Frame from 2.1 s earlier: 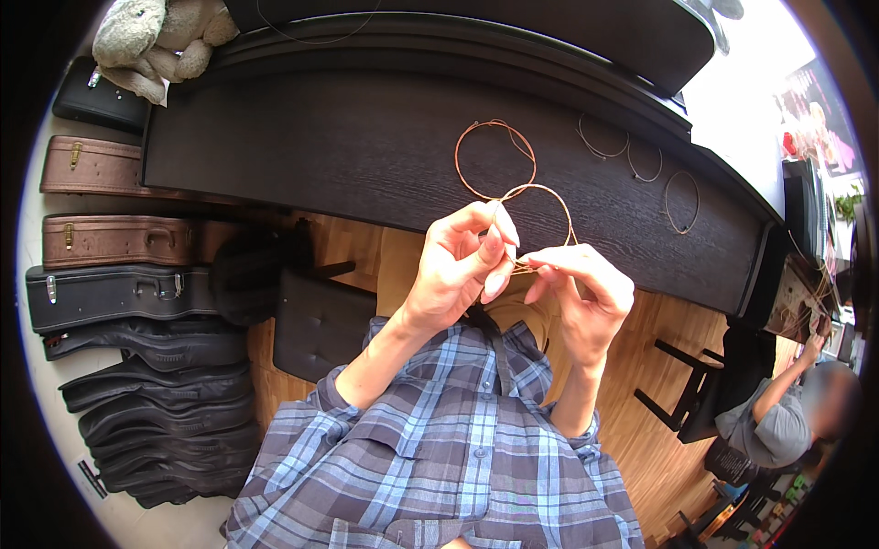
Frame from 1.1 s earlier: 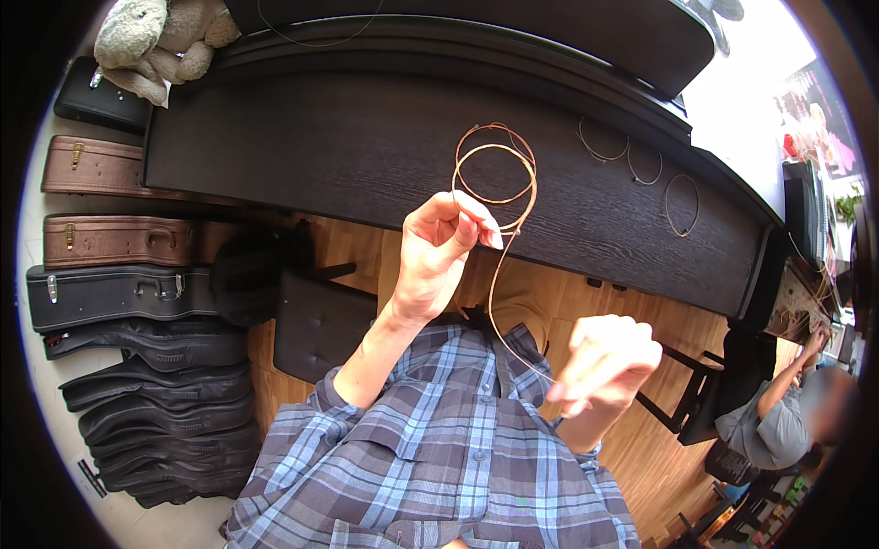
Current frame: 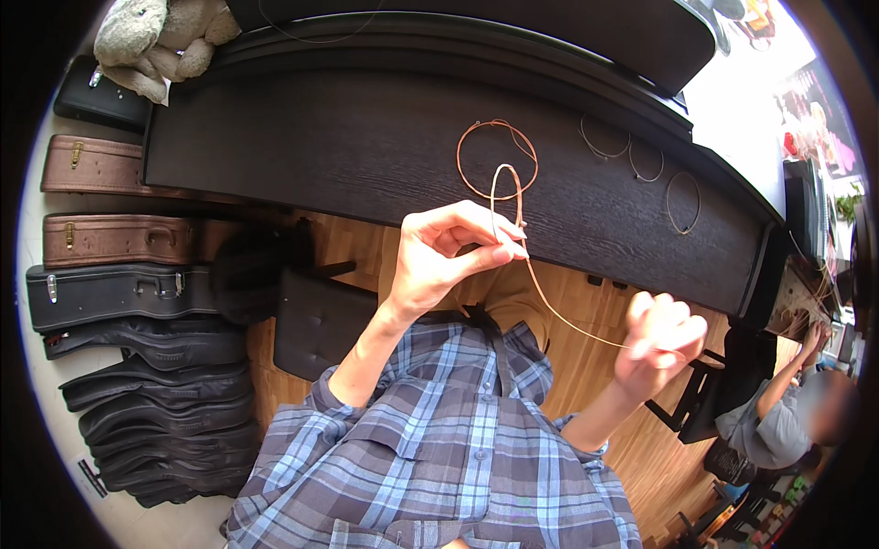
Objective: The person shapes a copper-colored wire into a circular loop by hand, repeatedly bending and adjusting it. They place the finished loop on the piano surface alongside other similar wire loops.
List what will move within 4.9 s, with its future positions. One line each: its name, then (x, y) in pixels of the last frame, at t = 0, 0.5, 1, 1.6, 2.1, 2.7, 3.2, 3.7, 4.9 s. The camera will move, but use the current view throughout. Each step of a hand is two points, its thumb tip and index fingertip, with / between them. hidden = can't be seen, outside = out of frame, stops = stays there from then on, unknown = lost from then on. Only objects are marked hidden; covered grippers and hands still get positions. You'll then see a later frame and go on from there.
golden bronze wire loop: (507, 209) (547, 234) (536, 212) (545, 224) (551, 252) (514, 255) (525, 236) stops
left hand: (507, 256)/(503, 238) (527, 270)/(522, 254) (509, 240)/(500, 233) (498, 253)/(510, 242) (371, 182)/(392, 188) (507, 193)/(516, 233) (509, 197)/(512, 216) (506, 201)/(511, 204) (497, 195)/(496, 210)
right hand: (655, 369)/(661, 343) (545, 336)/(565, 303) (566, 274)/(593, 247) (534, 277)/(544, 260) (558, 298)/(563, 284) (547, 280)/(558, 237) (545, 246)/(560, 217) (530, 256)/(581, 205) (543, 262)/(552, 257)

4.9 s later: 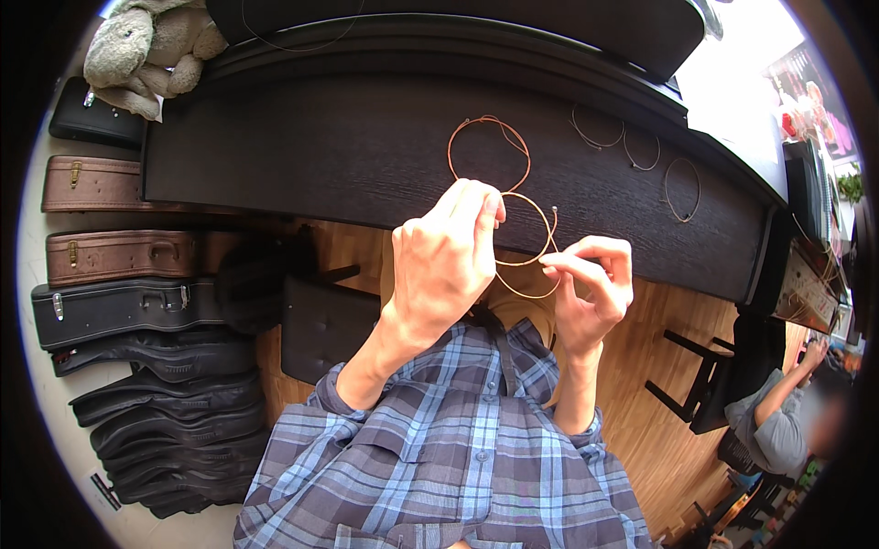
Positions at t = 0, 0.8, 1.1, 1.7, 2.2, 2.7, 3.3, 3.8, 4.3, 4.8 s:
golden bronze wire loop: (516, 231) (489, 203) (486, 193) (533, 193) (548, 202) (510, 195) (487, 203) (491, 248) (515, 268) (526, 255)
left hand: (487, 195)/(488, 210) (461, 172)/(479, 196) (444, 164)/(471, 190) (507, 208)/(528, 217) (527, 236)/(532, 218) (527, 237)/(533, 231) (449, 184)/(475, 185) (482, 205)/(487, 220) (507, 239)/(506, 250) (514, 231)/(511, 239)
right hand: (540, 260)/(547, 254) (609, 313)/(580, 299) (542, 285)/(536, 270) (539, 247)/(546, 231) (558, 233)/(576, 217) (554, 226)/(561, 205) (590, 250)/(572, 238) (595, 243)/(588, 246) (593, 240)/(587, 244) (572, 238)/(571, 230)

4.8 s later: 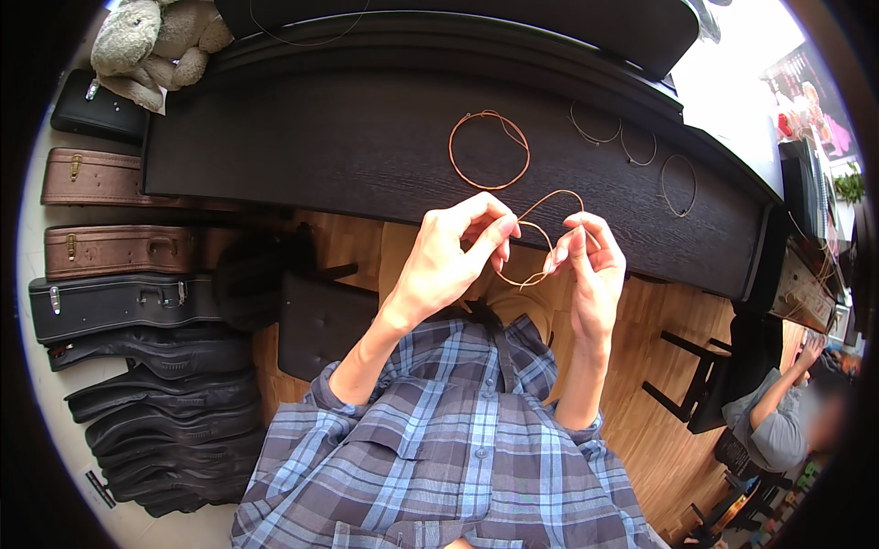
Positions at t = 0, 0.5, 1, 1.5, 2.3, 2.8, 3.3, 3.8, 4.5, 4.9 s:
golden bronze wire loop: (526, 250) (524, 238) (536, 231) (536, 226) (509, 217) (511, 216) (552, 241) (553, 239) (546, 227) (547, 232)
left hand: (514, 225)/(511, 233) (508, 209)/(509, 219) (511, 206)/(517, 218) (515, 214)/(514, 220) (471, 183)/(492, 200) (482, 188)/(496, 216) (513, 216)/(521, 247) (508, 216)/(518, 250) (517, 215)/(521, 233) (519, 217)/(523, 232)
right hand: (571, 233)/(570, 225) (545, 263)/(541, 247) (550, 248)/(566, 237) (504, 271)/(511, 256) (541, 332)/(559, 326) (543, 294)/(551, 283) (544, 268)/(566, 271) (543, 279)/(561, 272) (531, 276)/(539, 252) (529, 268)/(530, 256)

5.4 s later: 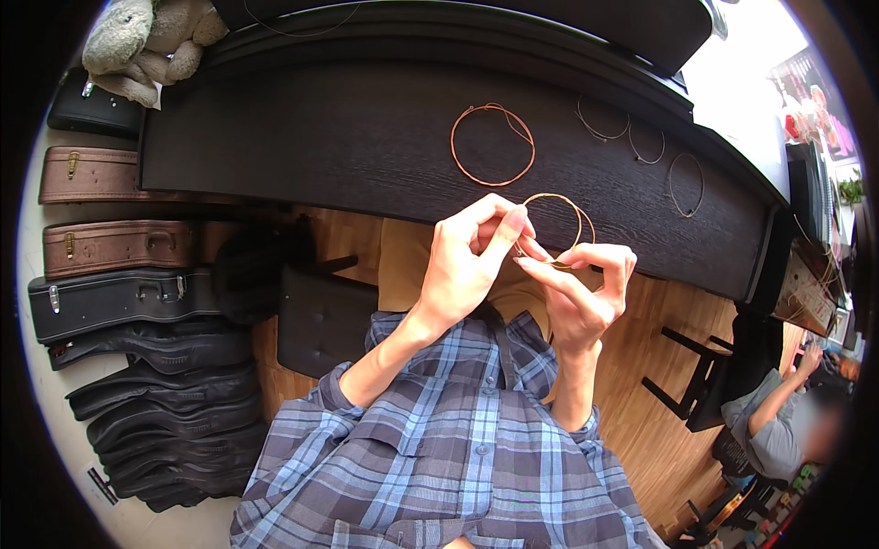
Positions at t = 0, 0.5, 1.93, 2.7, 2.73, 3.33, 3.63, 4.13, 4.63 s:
golden bronze wire loop: (554, 231) (549, 243) (537, 236) (559, 240) (560, 243) (553, 222) (541, 221) (561, 228) (557, 224)
left hand: (523, 213)/(528, 231) (507, 205)/(524, 231) (502, 225)/(509, 243) (514, 244)/(520, 256) (515, 245)/(522, 256) (518, 227)/(536, 237) (516, 224)/(531, 238) (527, 247)/(527, 254) (532, 252)/(540, 256)
right hand: (528, 272)/(530, 263) (527, 307)/(526, 302) (524, 290)/(539, 281) (561, 274)/(577, 280) (562, 274)/(579, 280) (557, 258)/(585, 252) (550, 257)/(574, 247) (564, 253)/(594, 257) (566, 247)/(587, 253)

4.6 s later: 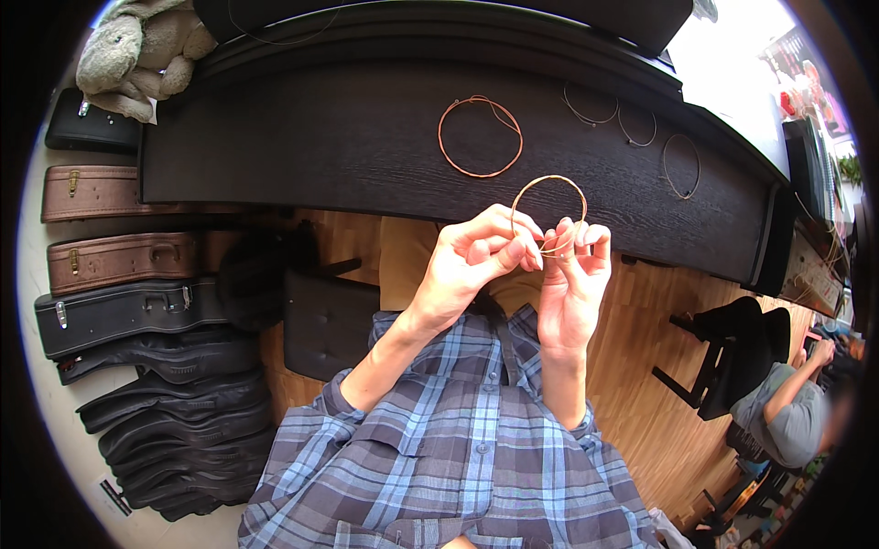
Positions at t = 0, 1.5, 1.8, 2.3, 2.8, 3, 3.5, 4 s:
golden bronze wire loop: (549, 215) (535, 264) (534, 265) (536, 269) (533, 258) (534, 254) (531, 252) (523, 215)
left hand: (524, 245)/(533, 249) (514, 292)/(518, 288) (513, 292)/(516, 288) (513, 285)/(512, 283) (511, 266)/(510, 267) (509, 260)/(509, 263) (506, 255)/(507, 258) (496, 237)/(502, 246)
right hand: (561, 239)/(583, 244) (529, 291)/(527, 280) (527, 292)/(523, 283) (525, 292)/(516, 276) (530, 276)/(521, 263) (529, 274)/(522, 258) (513, 280)/(517, 260) (523, 282)/(561, 234)

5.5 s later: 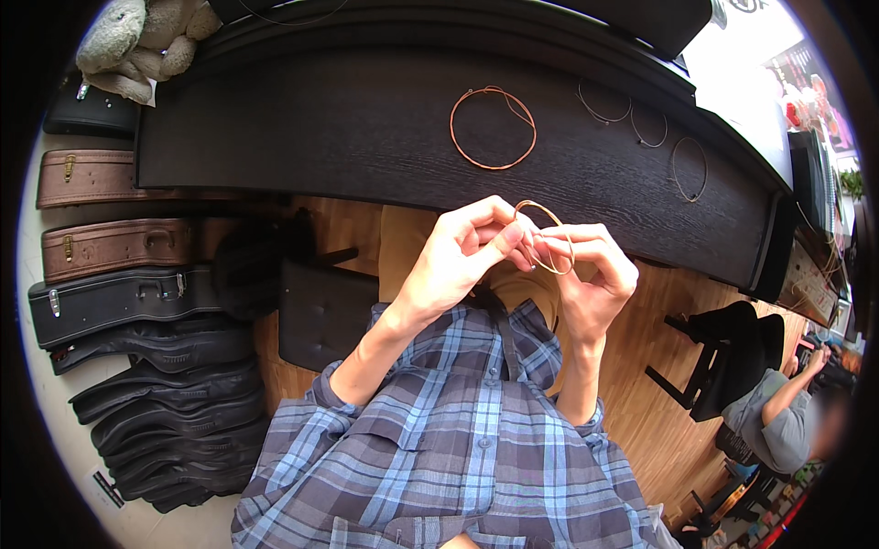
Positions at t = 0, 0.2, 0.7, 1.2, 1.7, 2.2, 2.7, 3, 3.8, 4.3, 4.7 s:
golden bronze wire loop: (543, 237) (534, 239) (536, 236) (528, 223) (535, 216) (538, 209) (546, 209) (539, 214) (543, 212) (523, 83) (551, 84)
reddish copper wire loop: (493, 128) (493, 128) (493, 128) (493, 128) (493, 128) (493, 128) (493, 128) (493, 128) (493, 128) (484, 118) (446, 80)
left hand: (523, 228)/(530, 238) (525, 228)/(530, 238) (523, 226)/(522, 240) (507, 210)/(511, 216) (509, 213)/(511, 214) (514, 213)/(519, 220) (519, 224)/(524, 223) (521, 227)/(524, 224) (495, 220)/(491, 207) (477, 154)/(471, 117) (447, 109)/(424, 87)
right hand: (540, 248)/(549, 242) (543, 248)/(552, 240) (540, 249)/(546, 238) (554, 254)/(576, 240) (517, 235)/(527, 221) (522, 245)/(530, 231) (526, 259)/(545, 232) (522, 260)/(539, 230) (542, 243)/(548, 224) (526, 115)/(528, 104) (550, 108)/(556, 96)

